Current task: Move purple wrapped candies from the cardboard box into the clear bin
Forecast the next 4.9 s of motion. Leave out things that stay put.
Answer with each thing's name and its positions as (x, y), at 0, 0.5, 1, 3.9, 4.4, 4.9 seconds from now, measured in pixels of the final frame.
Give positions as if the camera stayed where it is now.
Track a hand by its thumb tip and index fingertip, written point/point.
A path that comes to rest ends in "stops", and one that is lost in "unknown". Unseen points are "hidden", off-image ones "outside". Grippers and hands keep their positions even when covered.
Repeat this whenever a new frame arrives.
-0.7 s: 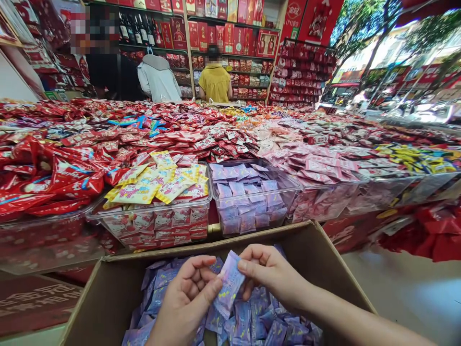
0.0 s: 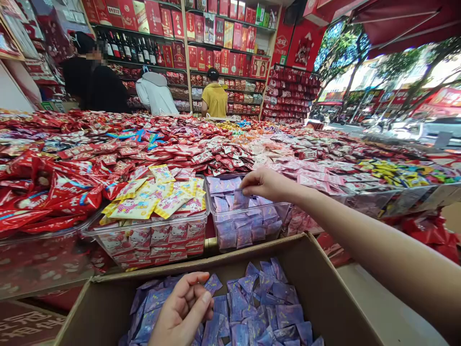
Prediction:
purple wrapped candy: (241, 198) (242, 216) (244, 217) hidden hidden (229, 189)
right hand: (246, 193)/(241, 192) (243, 212)/(241, 213) (240, 223)/(242, 219) (231, 210)/(232, 205) (230, 211)/(232, 205) (234, 186)/(238, 185)

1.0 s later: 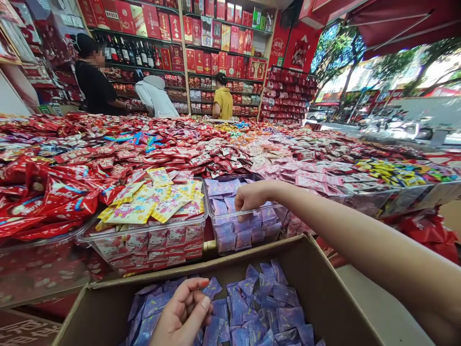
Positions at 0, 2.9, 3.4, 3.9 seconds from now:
purple wrapped candy: (243, 219) hidden hidden (227, 191)
right hand: (239, 226)/(242, 221) (230, 212)/(231, 207) (229, 213)/(231, 207) (233, 189)/(236, 187)

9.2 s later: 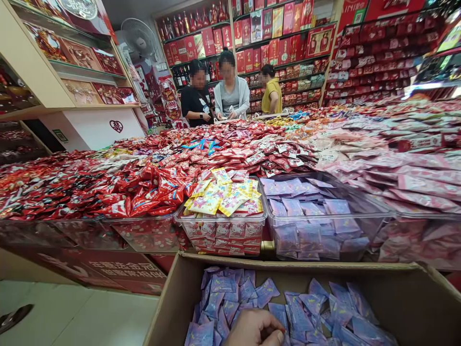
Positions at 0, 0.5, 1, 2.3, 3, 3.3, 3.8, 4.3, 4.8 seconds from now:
purple wrapped candy: hidden hidden hidden (301, 298) (300, 297) (293, 286) (304, 311) (342, 190) (335, 215)

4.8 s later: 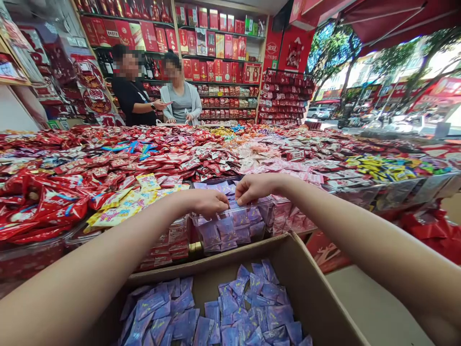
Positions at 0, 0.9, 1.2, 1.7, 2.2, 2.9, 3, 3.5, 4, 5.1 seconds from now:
purple wrapped candy: (240, 213) (242, 223) (242, 226) hidden hidden hidden hidden hidden hidden hidden
purple wrapped candy: hidden hidden hidden hidden hidden (213, 308) (217, 311) (219, 309) (261, 191) (257, 213)
left hand: (232, 211)/(230, 216) (223, 223)/(223, 220) (223, 220)/(225, 218) (227, 327)/(236, 334) unknown
right hand: (240, 206)/(242, 206) (242, 222)/(244, 216) (241, 219)/(244, 215) outside (232, 337)/(230, 338) (223, 300)/(217, 297) (223, 289)/(215, 286) (225, 296)/(224, 297) (262, 185)/(255, 185) (262, 207)/(254, 204)

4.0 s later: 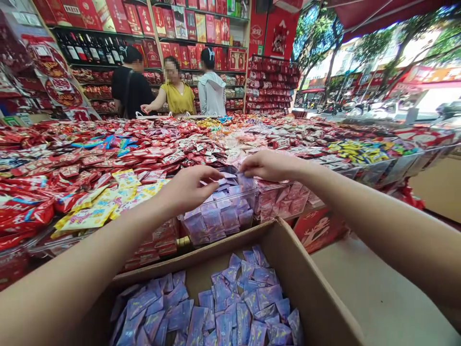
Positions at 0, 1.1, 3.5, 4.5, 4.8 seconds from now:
purple wrapped candy: (246, 182) (243, 203) hidden hidden hidden
purple wrapped candy: hidden hidden hidden (184, 291) (192, 302)
left hand: (220, 187)/(224, 183) (234, 205)/(237, 203) unknown
right hand: (246, 175)/(240, 176) (248, 197)/(240, 195) (215, 305)/(213, 307) (195, 304)/(193, 290) (194, 289)/(199, 286)

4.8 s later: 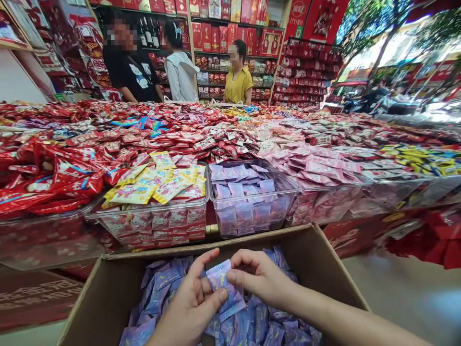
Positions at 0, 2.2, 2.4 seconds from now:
right hand: (227, 277)/(230, 274) (267, 188)/(258, 188) (266, 189)/(260, 188)

